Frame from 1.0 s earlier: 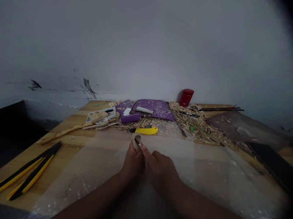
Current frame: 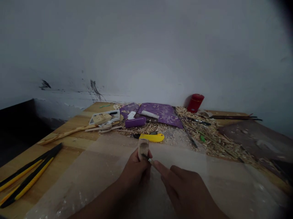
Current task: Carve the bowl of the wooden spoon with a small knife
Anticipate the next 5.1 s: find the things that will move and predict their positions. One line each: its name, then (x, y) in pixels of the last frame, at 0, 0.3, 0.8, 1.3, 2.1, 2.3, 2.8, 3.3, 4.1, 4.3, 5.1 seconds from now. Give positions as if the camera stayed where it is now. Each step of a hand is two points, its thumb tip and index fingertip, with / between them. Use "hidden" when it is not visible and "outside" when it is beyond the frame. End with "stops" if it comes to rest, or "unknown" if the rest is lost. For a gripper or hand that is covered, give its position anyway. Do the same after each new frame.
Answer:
wooden spoon: (143, 151) (144, 153) (143, 152) (143, 155) (141, 153) (138, 151) (133, 147) (135, 146) (139, 153) (140, 154) (146, 158)
small carving knife with wooden handle: (152, 162) (152, 164) (154, 163) (154, 167) (152, 163) (155, 160) (153, 160) (153, 159) (150, 165) (148, 164) (156, 167)
left hand: (151, 163)/(149, 157) (151, 163)/(148, 158) (151, 162)/(149, 157) (152, 168)/(147, 159) (150, 154)/(148, 159) (149, 152)/(146, 155) (146, 150)/(143, 154) (145, 148)/(143, 156) unknown
right hand: (167, 178)/(154, 162) (169, 183)/(155, 165) (171, 178)/(158, 164) (170, 185)/(158, 169) (160, 180)/(150, 163) (167, 175)/(156, 160) (167, 175)/(155, 160) (166, 174)/(155, 158) (163, 182)/(151, 165) (161, 183)/(150, 165) (173, 182)/(158, 167)

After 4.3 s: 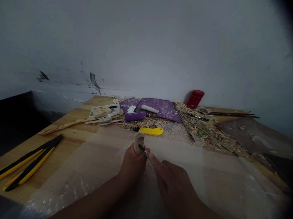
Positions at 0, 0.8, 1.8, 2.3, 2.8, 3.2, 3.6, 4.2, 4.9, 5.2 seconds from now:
wooden spoon: (139, 145) (144, 149) (143, 146) (145, 149) (144, 148) (144, 146) (143, 147) (140, 146) (139, 146) (141, 146)
small carving knife with wooden handle: (147, 154) (154, 156) (152, 153) (156, 155) (154, 154) (154, 152) (155, 155) (149, 157) (148, 157) (154, 155)
left hand: (149, 150)/(146, 151) (154, 156)/(150, 157) (155, 149)/(151, 156) (155, 157)/(150, 158) (154, 156)/(149, 158) (157, 153)/(151, 156) (155, 156)/(150, 155) (152, 153)/(147, 155) (152, 150)/(146, 154) (154, 151)/(149, 151)
right hand: (159, 171)/(149, 154) (170, 170)/(156, 156) (162, 166)/(152, 151) (171, 168)/(157, 156) (169, 167)/(156, 155) (163, 160)/(154, 150) (169, 167)/(155, 155) (157, 170)/(148, 155) (155, 167)/(147, 157) (161, 159)/(152, 151)

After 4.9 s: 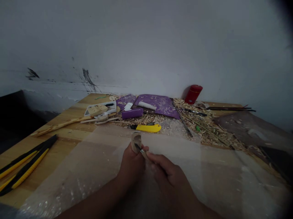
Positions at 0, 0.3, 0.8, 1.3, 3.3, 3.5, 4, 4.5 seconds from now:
wooden spoon: (136, 144) (138, 144) (138, 144) (136, 146) (140, 143) (141, 141) (139, 137) (160, 140)
small carving knife with wooden handle: (146, 156) (152, 153) (151, 155) (145, 154) (150, 149) (154, 147) (166, 137) (173, 131)
left hand: (149, 148)/(143, 152) (151, 149)/(146, 149) (148, 149)/(143, 150) (147, 149)/(142, 151) (150, 149)/(146, 149) (152, 147)/(146, 149) (148, 145)/(143, 144) (170, 139)/(166, 137)
right hand: (152, 166)/(144, 155) (158, 157)/(150, 149) (165, 169)/(151, 155) (158, 173)/(146, 156) (162, 161)/(151, 150) (160, 156)/(152, 145) (163, 141)/(161, 137) (168, 136)/(166, 132)

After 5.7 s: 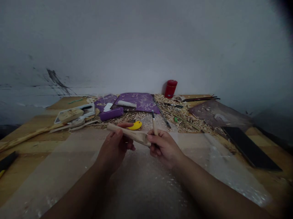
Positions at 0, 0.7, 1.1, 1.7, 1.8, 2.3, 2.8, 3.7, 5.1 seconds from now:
wooden spoon: (130, 134) (111, 139) (113, 140) (113, 142) (113, 142) (111, 142) (115, 142) (128, 146) (134, 136)
small carving knife with wooden handle: (155, 128) (130, 150) (128, 154) (127, 156) (127, 156) (126, 155) (131, 151) (152, 129) (145, 144)
left hand: (121, 129)/(130, 126) (112, 123)/(116, 133) (115, 124)/(118, 136) (116, 124)/(118, 137) (116, 124)/(117, 138) (113, 122)/(114, 136) (117, 124)/(118, 136) (121, 125)/(139, 132) (143, 142)/(141, 140)
right hand: (147, 136)/(150, 138) (143, 155)/(132, 145) (147, 163)/(133, 155) (140, 163)/(132, 158) (140, 164)/(132, 158) (139, 158)/(129, 156) (143, 154)/(136, 151) (147, 133)/(148, 137) (159, 153)/(145, 141)

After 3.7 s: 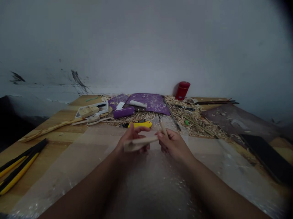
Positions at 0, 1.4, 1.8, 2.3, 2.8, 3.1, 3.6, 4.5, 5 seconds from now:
wooden spoon: (140, 143) (145, 135) (148, 141) (147, 145) (141, 142) (142, 141) (144, 143) (140, 141) (141, 142)
small carving knife with wooden handle: (163, 129) (156, 143) (156, 148) (154, 149) (148, 148) (150, 147) (151, 152) (145, 148) (146, 148)
left hand: (134, 123)/(150, 131) (153, 141)/(152, 139) (154, 146)/(155, 138) (156, 150)/(151, 142) (153, 153)/(147, 138) (151, 147)/(148, 139) (158, 150)/(149, 140) (154, 145)/(148, 139) (155, 146)/(149, 144)
right hand: (159, 133)/(158, 136) (169, 153)/(156, 140) (171, 159)/(156, 146) (168, 161)/(154, 149) (160, 162)/(149, 148) (164, 161)/(151, 148) (168, 167)/(154, 156) (162, 167)/(148, 152) (167, 162)/(152, 150)

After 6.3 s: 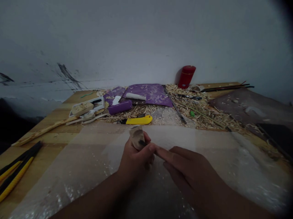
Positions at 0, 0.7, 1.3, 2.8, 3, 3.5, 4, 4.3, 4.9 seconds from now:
wooden spoon: (138, 140) (141, 141) (139, 142) (138, 146) (137, 149) (139, 146) (140, 146) (138, 147) (137, 146)
small carving knife with wooden handle: (145, 145) (149, 146) (145, 146) (144, 153) (143, 154) (144, 150) (147, 153) (144, 154) (143, 153)
left hand: (154, 144)/(148, 143) (156, 148)/(147, 143) (152, 142)/(147, 145) (157, 151)/(148, 154) (156, 152)/(148, 156) (154, 148)/(149, 154) (160, 152)/(150, 154) (160, 151)/(149, 157) (159, 149)/(148, 155)
right hand: (169, 164)/(152, 149) (175, 170)/(157, 151) (168, 171)/(153, 152) (172, 176)/(153, 156) (169, 178)/(151, 157) (160, 172)/(148, 164) (171, 176)/(160, 173) (168, 180)/(154, 172) (164, 174)/(145, 163)

